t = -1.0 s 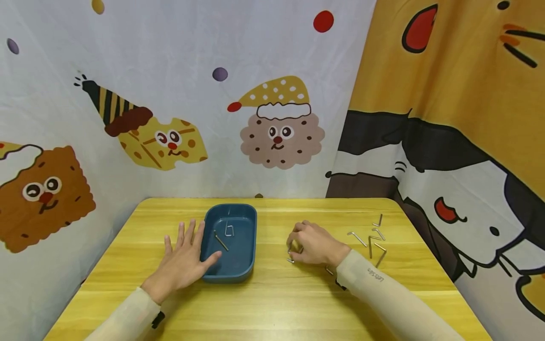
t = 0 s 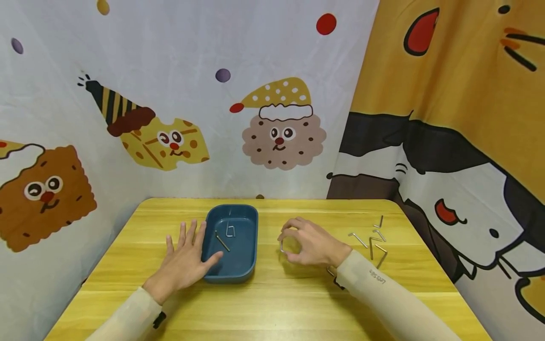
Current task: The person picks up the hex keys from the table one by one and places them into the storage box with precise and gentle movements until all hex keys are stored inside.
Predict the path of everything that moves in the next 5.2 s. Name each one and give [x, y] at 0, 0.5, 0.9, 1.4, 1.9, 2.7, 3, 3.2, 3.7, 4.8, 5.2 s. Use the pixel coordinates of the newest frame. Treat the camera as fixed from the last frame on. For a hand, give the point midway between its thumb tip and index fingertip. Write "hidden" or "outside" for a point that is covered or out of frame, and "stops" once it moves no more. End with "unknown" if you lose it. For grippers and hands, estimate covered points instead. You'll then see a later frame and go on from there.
silver hex key: [281, 245] [275, 244] [269, 242] [259, 239] [250, 236] [229, 232] [223, 231] [219, 231] [217, 230] [220, 241] [221, 243]
right hand: [283, 248] [277, 247] [271, 245] [260, 241] [251, 239] [230, 234] [225, 233] [221, 232] [217, 232] [219, 231] [230, 233]

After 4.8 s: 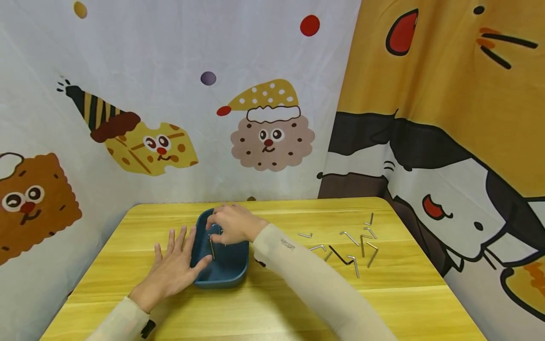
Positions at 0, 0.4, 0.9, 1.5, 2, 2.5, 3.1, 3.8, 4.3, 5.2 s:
right hand: [210, 235] [220, 236] [238, 239] [264, 243] [285, 253] [293, 262] [290, 260] [288, 261] [289, 263] [285, 259]

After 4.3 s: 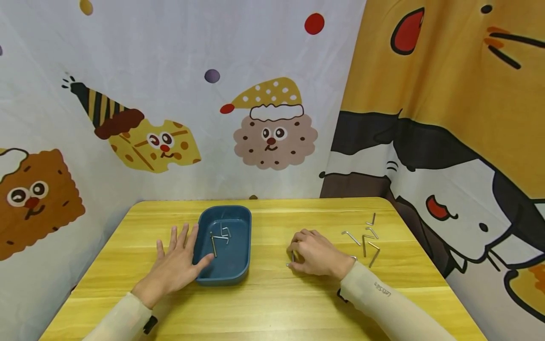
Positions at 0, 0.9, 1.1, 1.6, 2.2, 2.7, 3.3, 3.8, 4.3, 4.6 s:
silver hex key: [292, 258] [289, 256] [288, 255] [283, 252] [275, 250] [266, 245] [254, 239] [246, 235] [236, 230] [231, 230]
right hand: [291, 262] [287, 257] [286, 257] [281, 254] [273, 251] [263, 246] [251, 240] [243, 236] [234, 232] [228, 231]

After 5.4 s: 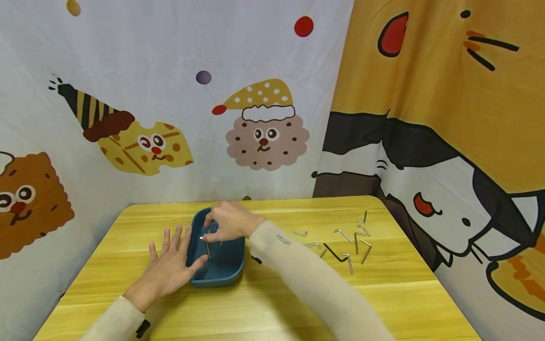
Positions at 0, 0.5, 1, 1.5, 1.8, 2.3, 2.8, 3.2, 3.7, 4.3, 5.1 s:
silver hex key: [205, 234] [207, 239] [211, 246] stops
silver hex key: [324, 253] [324, 253] [324, 253] [324, 253] [324, 253] [324, 253] [324, 253] [324, 253] [324, 253] [317, 261] [313, 259]
right hand: [206, 235] [208, 242] [207, 243] [213, 243] [223, 244] [247, 245] [282, 245] [303, 251] [317, 262] stops

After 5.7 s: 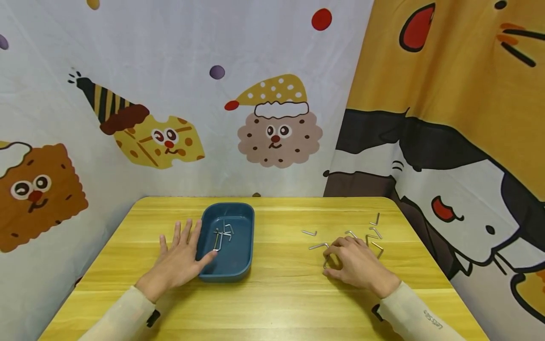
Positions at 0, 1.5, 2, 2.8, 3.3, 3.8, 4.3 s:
silver hex key: [326, 262] [321, 259] [316, 255] [298, 251] [285, 250] [272, 245] [259, 242]
right hand: [327, 265] [323, 259] [318, 255] [302, 251] [290, 247] [277, 243] [263, 242]

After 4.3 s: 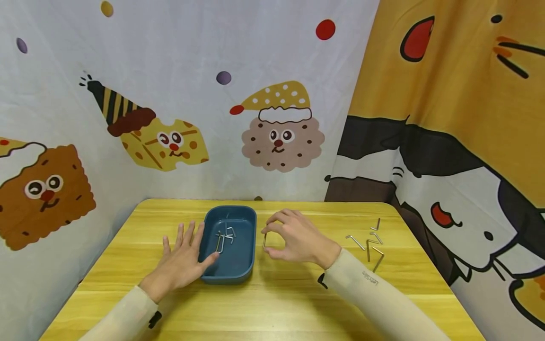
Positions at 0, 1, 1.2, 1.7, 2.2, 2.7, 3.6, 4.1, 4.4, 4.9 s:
silver hex key: [265, 241] [240, 239] [234, 238] [226, 235] [216, 234] [212, 234] [215, 245] stops
right hand: [265, 243] [240, 241] [235, 240] [225, 238] [215, 237] [210, 236] [216, 235] [231, 237] [238, 240] [256, 242]

